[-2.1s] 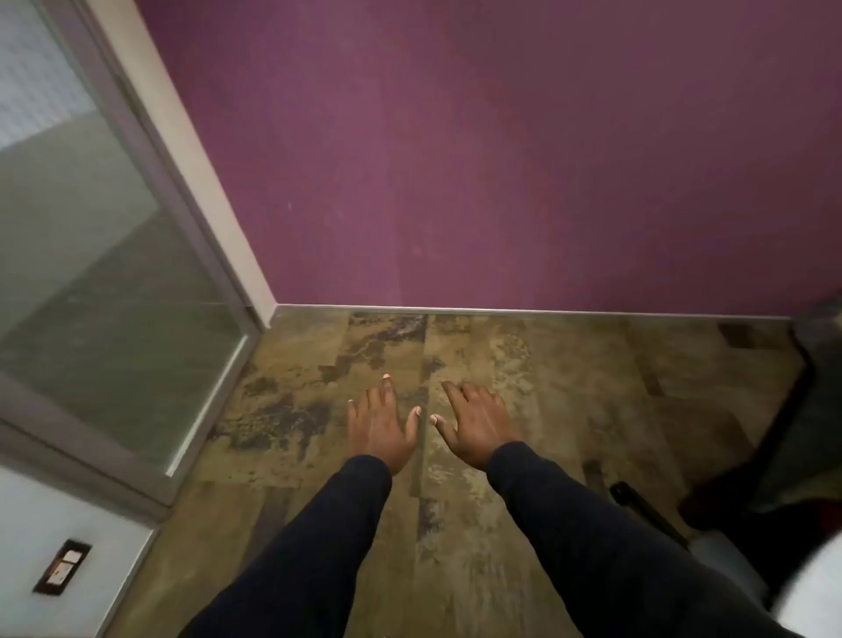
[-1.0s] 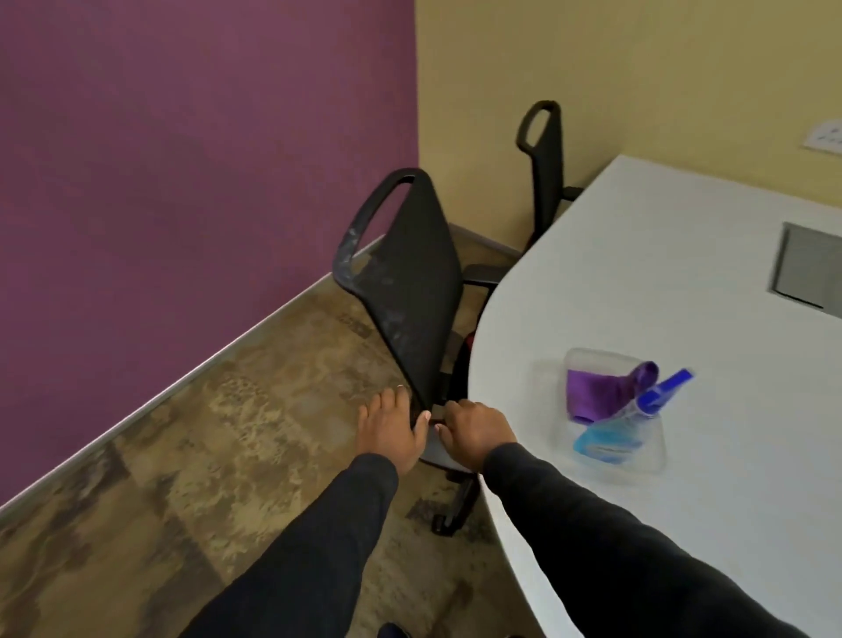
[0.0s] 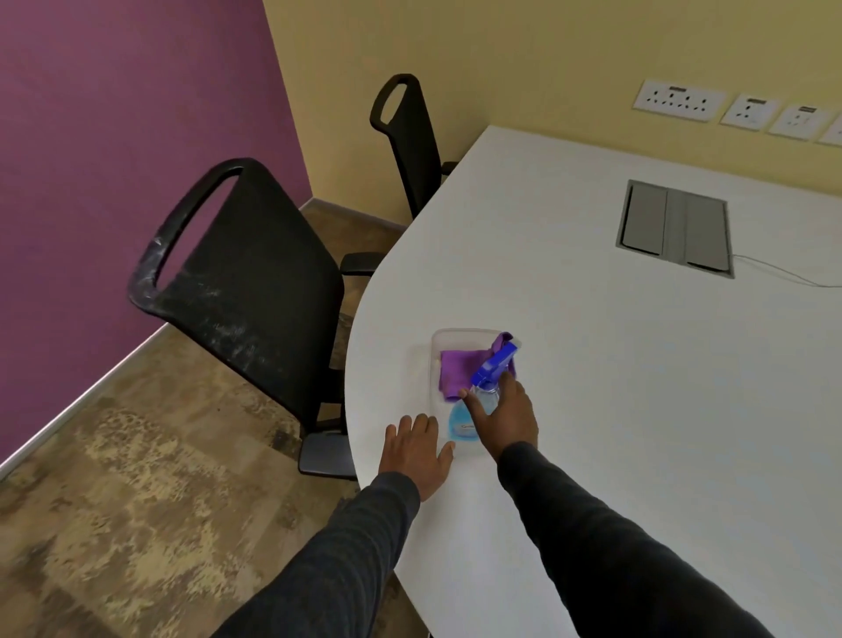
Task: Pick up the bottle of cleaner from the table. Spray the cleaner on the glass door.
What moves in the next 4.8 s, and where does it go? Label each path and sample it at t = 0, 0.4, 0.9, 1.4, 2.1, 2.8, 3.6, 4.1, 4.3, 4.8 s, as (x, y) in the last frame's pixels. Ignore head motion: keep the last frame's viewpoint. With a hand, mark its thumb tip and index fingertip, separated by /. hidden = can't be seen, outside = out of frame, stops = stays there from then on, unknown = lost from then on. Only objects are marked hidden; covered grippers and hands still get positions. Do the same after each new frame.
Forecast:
spray bottle of blue cleaner: (479, 399) (485, 390) (459, 379) (255, 485) outside outside hidden hidden hidden hidden
left hand: (451, 441)/(432, 417) (454, 444)/(432, 419) (423, 440)/(396, 413) (161, 534)/(140, 515) outside unknown
right hand: (459, 386)/(492, 370) (484, 362)/(498, 353) (444, 312)/(455, 315) (141, 473)/(163, 449) outside unknown

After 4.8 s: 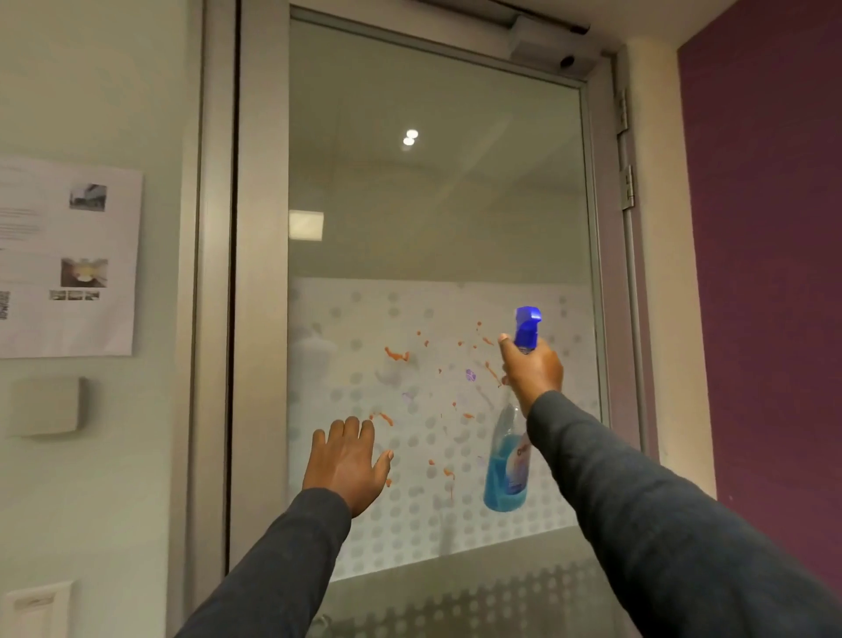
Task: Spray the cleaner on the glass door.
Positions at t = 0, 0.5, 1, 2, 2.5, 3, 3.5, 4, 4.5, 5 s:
spray bottle of blue cleaner: (513, 426) (548, 471) (600, 513) outside outside hidden hidden hidden hidden hidden
left hand: (385, 447)/(368, 421) (421, 463)/(399, 437) (436, 491)/(411, 463) (450, 615)/(424, 581) outside unknown
right hand: (502, 337)/(507, 354) (502, 390)/(510, 401) (580, 419)/(585, 437) (563, 583)/(575, 592) outside unknown

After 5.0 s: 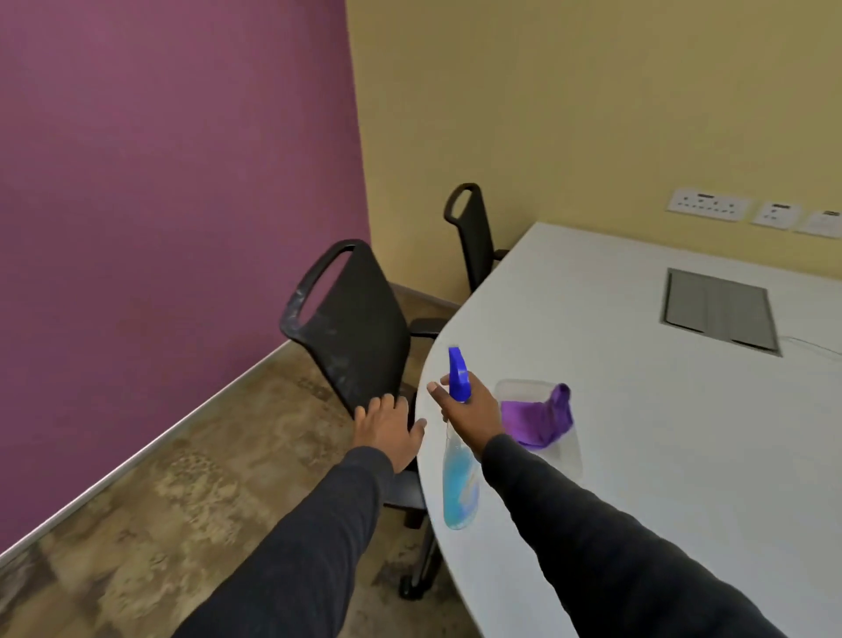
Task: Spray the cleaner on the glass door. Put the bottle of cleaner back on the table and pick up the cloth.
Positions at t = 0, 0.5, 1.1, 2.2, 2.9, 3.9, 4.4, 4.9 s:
spray bottle of blue cleaner: (459, 454) (572, 482) (619, 484) (635, 476) (635, 476) (635, 476) hidden hidden
purple cloth: (537, 420) (537, 420) (537, 420) (536, 417) (530, 405) (247, 405) outside outside
left hand: (421, 418)/(403, 401) (513, 444)/(494, 432) (534, 460)/(512, 452) (522, 464)/(508, 459) (518, 436)/(501, 413) (129, 363)/(150, 364) outside outside
right hand: (430, 382)/(441, 385) (563, 418)/(570, 413) (618, 425)/(636, 420) (547, 412)/(571, 409) (550, 376)/(545, 381) (248, 348)/(273, 367) outside outside

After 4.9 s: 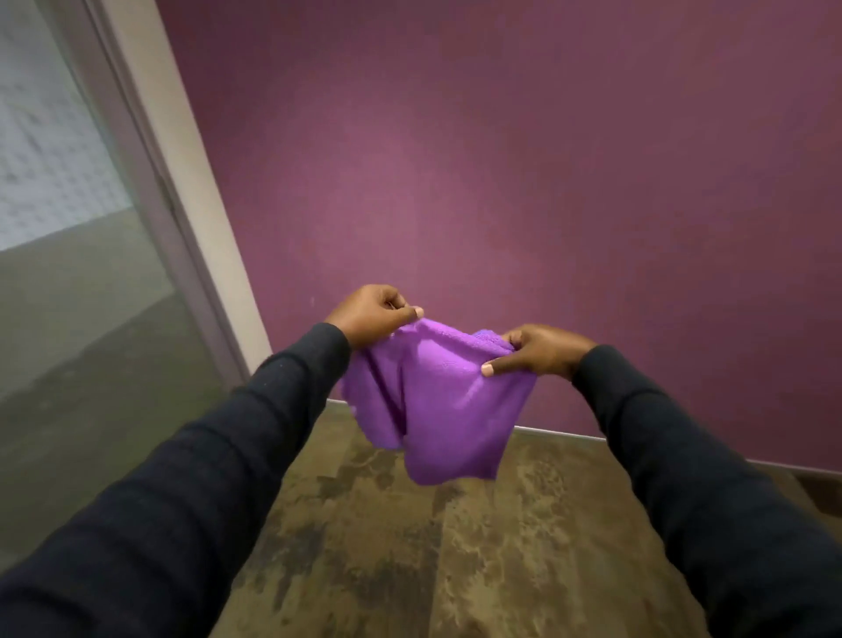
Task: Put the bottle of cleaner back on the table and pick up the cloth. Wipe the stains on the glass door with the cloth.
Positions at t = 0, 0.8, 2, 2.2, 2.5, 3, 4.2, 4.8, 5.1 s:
purple cloth: (441, 399) (236, 368) (130, 278) (113, 272) (84, 256) (75, 269) (37, 334) outside outside
left hand: (421, 312)/(406, 322) (193, 375)/(244, 386) (16, 287)/(9, 272) outside outside outside/(2, 248) outside outside outside
right hand: (482, 374)/(496, 374) (222, 322)/(218, 325) (182, 231)/(181, 228) (170, 222)/(163, 213) (154, 208)/(155, 210) (53, 214)/(61, 217) (57, 295)/(57, 291) outside outside

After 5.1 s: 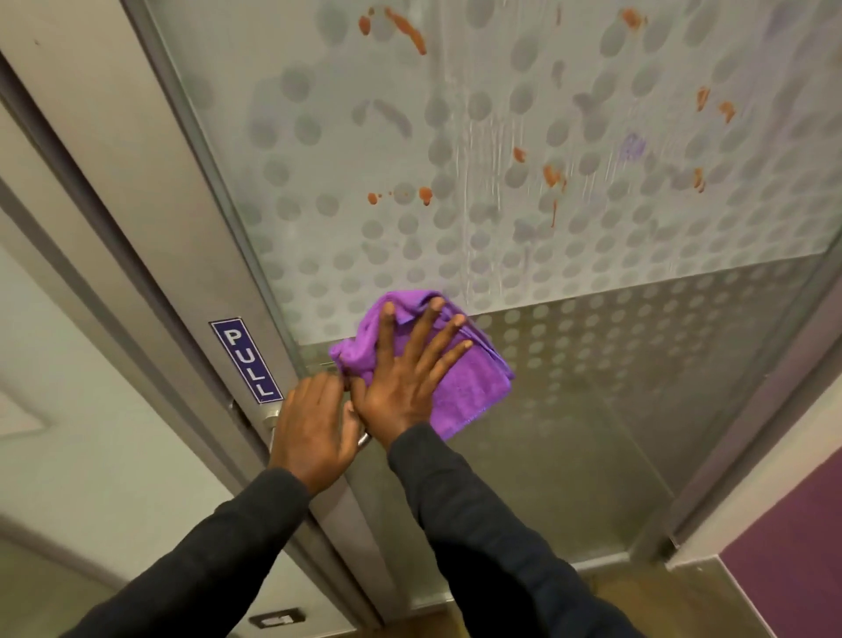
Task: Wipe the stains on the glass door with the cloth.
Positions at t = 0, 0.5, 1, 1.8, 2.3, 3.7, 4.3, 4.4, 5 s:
purple cloth: (425, 363) (554, 335) (663, 314) (624, 315) (371, 346) (554, 166) (560, 80) outside outside
left hand: (351, 407)/(343, 396) (376, 407)/(352, 417) (406, 416)/(374, 429) (319, 273)/(287, 224) (272, 160)/(237, 68) (267, 159)/(233, 61) (264, 160)/(234, 67) (264, 163)/(235, 67) (270, 171)/(236, 73)
right hand: (342, 361)/(402, 301) (475, 333)/(504, 282) (580, 317)/(618, 262) (588, 257)/(644, 261) (341, 362)/(298, 321) (452, 168)/(511, 70) (457, 96)/outside outside outside

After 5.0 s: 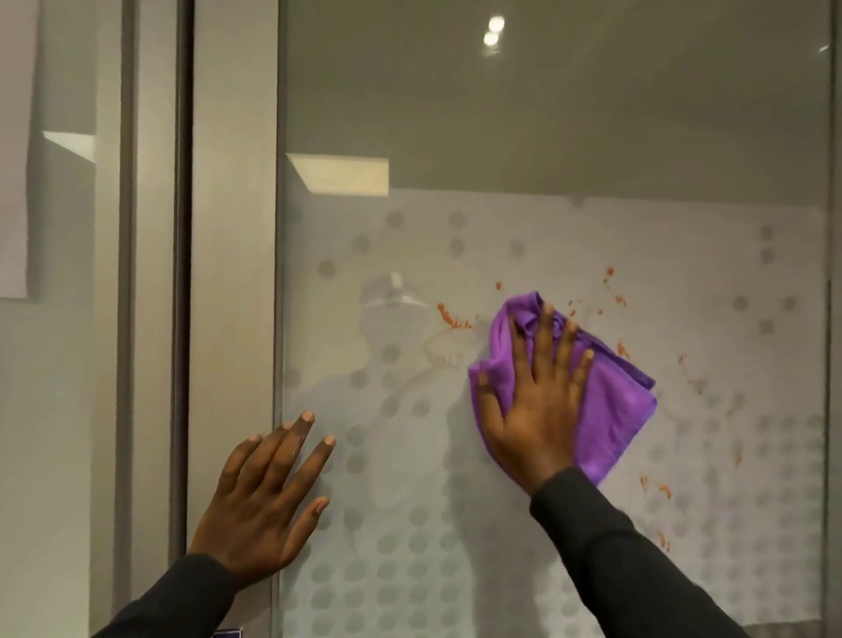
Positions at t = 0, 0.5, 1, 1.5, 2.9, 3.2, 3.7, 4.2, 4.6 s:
purple cloth: (559, 388) (569, 375) (468, 447) (407, 367) (551, 336) (497, 518) (716, 453) (584, 580) (802, 559)
left hand: (321, 495)/(321, 430) (328, 487)/(323, 431) (321, 355)/(301, 313) (312, 354)/(297, 306) (335, 358)/(312, 310) (471, 379)/(456, 323) (524, 395)/(514, 340) (528, 392)/(519, 338) (531, 391)/(518, 338)
right hand: (483, 369)/(527, 314) (497, 363)/(527, 307) (421, 489)/(401, 433) (336, 401)/(345, 328) (493, 354)/(481, 308) (451, 553)/(436, 490) (647, 435)/(681, 384) (527, 601)/(536, 528) (783, 494)/(835, 515)

